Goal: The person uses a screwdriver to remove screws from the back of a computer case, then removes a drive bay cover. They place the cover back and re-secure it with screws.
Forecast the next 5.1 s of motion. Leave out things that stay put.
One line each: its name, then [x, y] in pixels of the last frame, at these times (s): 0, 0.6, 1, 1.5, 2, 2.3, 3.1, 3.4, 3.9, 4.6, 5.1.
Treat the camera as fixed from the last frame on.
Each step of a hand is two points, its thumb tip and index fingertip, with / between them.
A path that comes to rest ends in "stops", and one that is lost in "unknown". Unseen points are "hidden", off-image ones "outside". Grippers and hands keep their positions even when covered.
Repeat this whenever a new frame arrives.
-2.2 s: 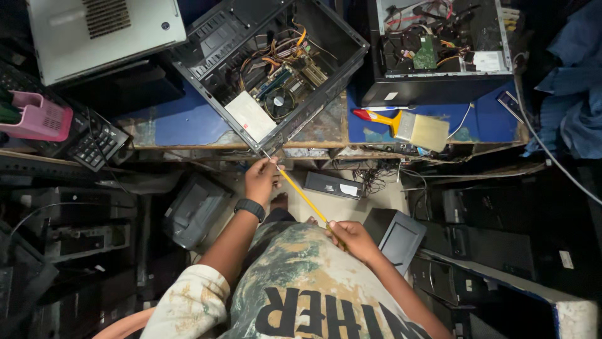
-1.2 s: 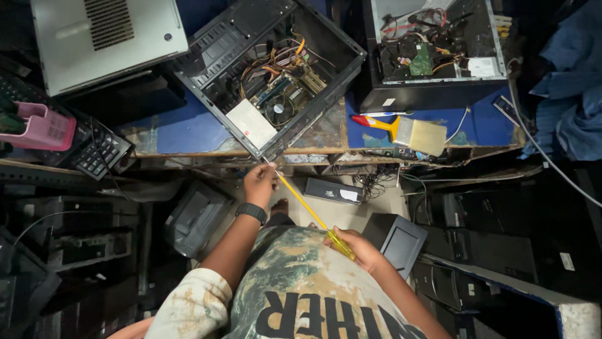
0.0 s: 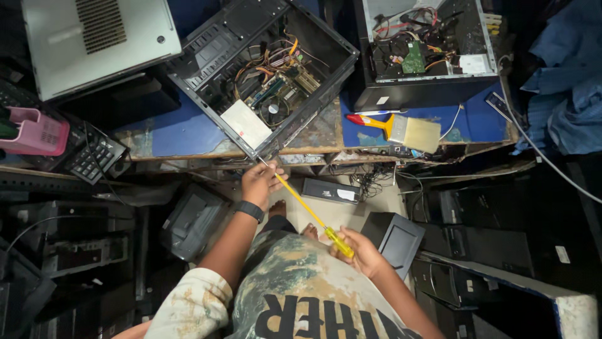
left hand: [272, 166]/[277, 165] [270, 164]/[273, 162] [267, 162]/[270, 159] [267, 160]/[271, 156] [267, 161]/[271, 158] [267, 161]/[271, 156] [265, 159]/[268, 155] [267, 159]/[269, 156] [262, 157]/[267, 155] stops
right hand: [342, 229]/[326, 239] [339, 235]/[332, 232] [334, 243]/[333, 231] [339, 235]/[325, 241] [331, 239]/[326, 232] [330, 240]/[323, 248] [335, 241]/[329, 239] [332, 241]/[333, 232] [334, 239]/[339, 232] [334, 239]/[341, 231] [345, 230]/[350, 221]

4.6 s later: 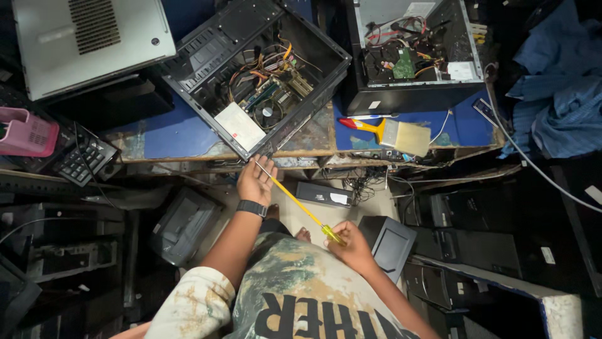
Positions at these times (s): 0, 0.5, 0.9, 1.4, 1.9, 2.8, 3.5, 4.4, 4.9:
long yellow screwdriver: [301, 205] [303, 199] [302, 199] [301, 207] [326, 210] [325, 198] [319, 212] [309, 208] [308, 205]
left hand: [251, 160]/[258, 156] [252, 160]/[255, 158] [252, 160]/[254, 158] [253, 165]/[258, 163] [204, 160]/[205, 160] [173, 136]/[168, 137] [272, 190]/[276, 186] [286, 174]/[286, 170] [286, 173]/[285, 168]
right hand: [327, 243]/[333, 234] [337, 233]/[342, 225] [334, 236]/[338, 223] [330, 246]/[329, 235] [349, 245]/[347, 234] [335, 233]/[334, 228] [338, 240]/[336, 242] [326, 223]/[322, 236] [326, 217]/[321, 232]

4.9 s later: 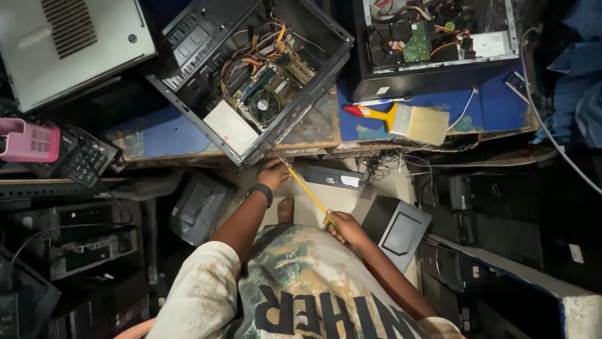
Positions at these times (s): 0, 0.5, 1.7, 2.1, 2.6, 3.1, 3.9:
left hand: [290, 161]/[288, 156] [289, 161]/[288, 156] [289, 158]/[285, 157] [292, 156]/[289, 156] [293, 159]/[292, 157] [294, 158]/[293, 156] [278, 151]/[283, 151]
right hand: [330, 210]/[325, 224] [330, 208]/[326, 223] [339, 209]/[331, 221] [337, 217]/[337, 208] [349, 212]/[339, 216] [340, 224]/[343, 215] [336, 226]/[338, 223]

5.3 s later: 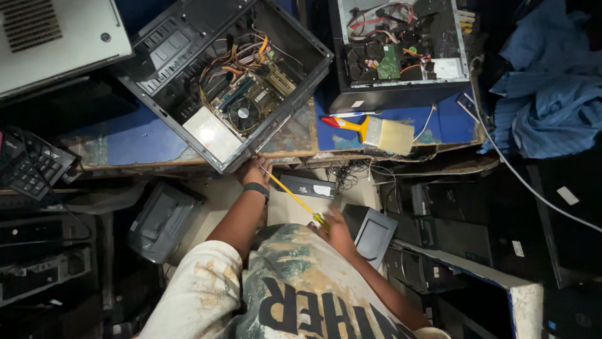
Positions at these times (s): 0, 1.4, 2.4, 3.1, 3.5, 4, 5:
long yellow screwdriver: [293, 197] [311, 203] [283, 211] [269, 200] [266, 195] [268, 194] [269, 200]
left hand: [253, 155]/[256, 154] [143, 133]/[140, 134] [249, 194]/[252, 193] [249, 178]/[246, 174] [246, 174]/[243, 170] stops
right hand: [317, 227]/[319, 215] [327, 231]/[332, 230] [308, 234]/[311, 235] [295, 218]/[289, 231] [293, 213]/[286, 228] [295, 211]/[284, 229] [301, 225]/[290, 232]

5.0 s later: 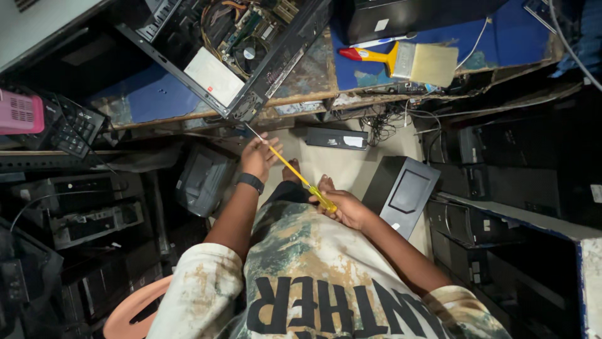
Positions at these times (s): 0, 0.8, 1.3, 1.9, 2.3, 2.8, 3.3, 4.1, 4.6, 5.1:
long yellow screwdriver: [291, 168] [298, 169] [299, 170] [295, 171] [295, 174] [295, 170] [301, 171] [297, 171] [297, 172] [299, 177]
left hand: [266, 141]/[267, 135] [281, 145]/[280, 148] [278, 144]/[279, 142] [273, 142]/[272, 143] [268, 144]/[269, 140] [268, 146]/[268, 137] [265, 137]/[268, 136] [263, 138]/[265, 134] [262, 139]/[265, 135] [260, 136]/[262, 130]
right hand: [324, 194]/[313, 200] [324, 208]/[331, 198] [331, 210]/[335, 199] [324, 211]/[329, 203] [326, 208]/[328, 205] [328, 210]/[329, 202] [328, 204]/[329, 204] [324, 201]/[323, 204] [323, 203]/[323, 207] [331, 204]/[325, 208]

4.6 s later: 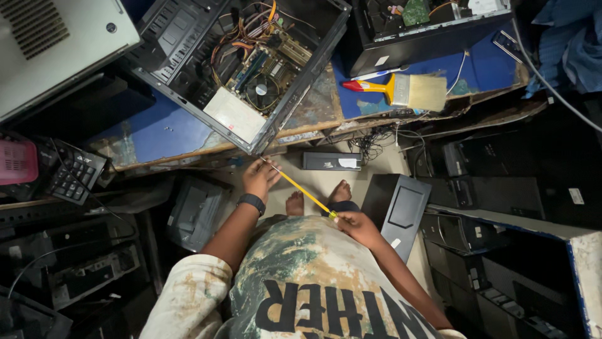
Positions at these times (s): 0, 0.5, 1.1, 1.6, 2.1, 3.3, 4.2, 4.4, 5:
long yellow screwdriver: [306, 192] [308, 198] [304, 194] [304, 196] [306, 193] [311, 194] [349, 181] [350, 175] [359, 162]
left hand: [269, 163]/[270, 159] [266, 161]/[267, 155] [269, 163]/[271, 158] [267, 163]/[269, 159] [259, 160]/[263, 159] [259, 164]/[261, 162] [164, 134]/[160, 141] [162, 136]/[160, 143] [195, 155]/[193, 152]
right hand: [335, 221]/[335, 224] [343, 221]/[336, 225] [336, 228]/[334, 227] [335, 231]/[335, 225] [338, 227]/[340, 218] [347, 219]/[350, 210] [361, 220]/[366, 214] [360, 216]/[364, 210] [365, 191]/[369, 200]

